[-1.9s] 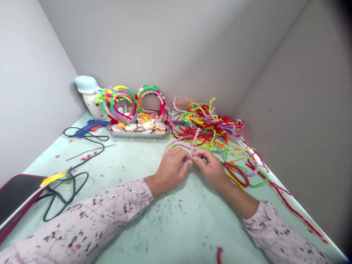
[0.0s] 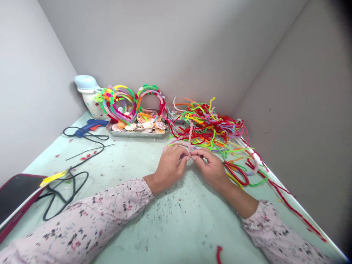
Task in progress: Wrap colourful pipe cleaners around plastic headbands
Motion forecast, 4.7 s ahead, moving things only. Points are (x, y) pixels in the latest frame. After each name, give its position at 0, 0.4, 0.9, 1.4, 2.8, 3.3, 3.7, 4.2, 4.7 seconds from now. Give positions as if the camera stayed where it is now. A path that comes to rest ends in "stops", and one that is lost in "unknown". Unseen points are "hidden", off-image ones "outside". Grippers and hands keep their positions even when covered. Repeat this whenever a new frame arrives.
pale pink pipe cleaner: (190, 142) (189, 142) (188, 147) (188, 150) stops

